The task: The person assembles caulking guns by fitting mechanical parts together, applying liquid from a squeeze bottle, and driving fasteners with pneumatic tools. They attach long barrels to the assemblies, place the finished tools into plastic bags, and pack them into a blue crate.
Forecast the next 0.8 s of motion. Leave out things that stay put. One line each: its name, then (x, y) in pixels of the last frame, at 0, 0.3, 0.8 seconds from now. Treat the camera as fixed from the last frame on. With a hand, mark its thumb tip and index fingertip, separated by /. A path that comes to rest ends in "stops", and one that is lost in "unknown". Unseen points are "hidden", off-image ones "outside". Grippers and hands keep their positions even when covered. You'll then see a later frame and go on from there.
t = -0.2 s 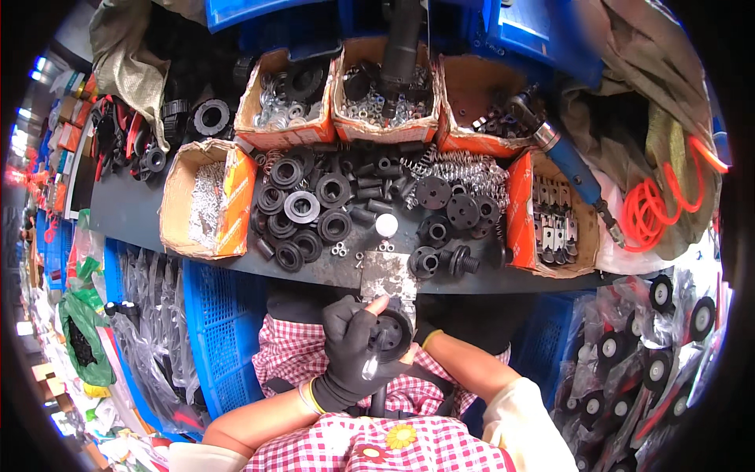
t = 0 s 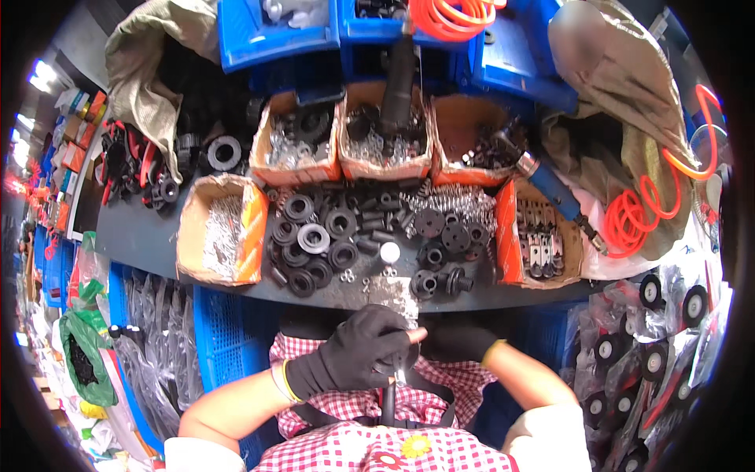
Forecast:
left hand: (396, 371)/(421, 336) (385, 383)/(433, 358) (330, 7)/(313, 7)
right hand: (429, 338)/(432, 332) (386, 152)/(382, 146) (381, 160)/(378, 157)

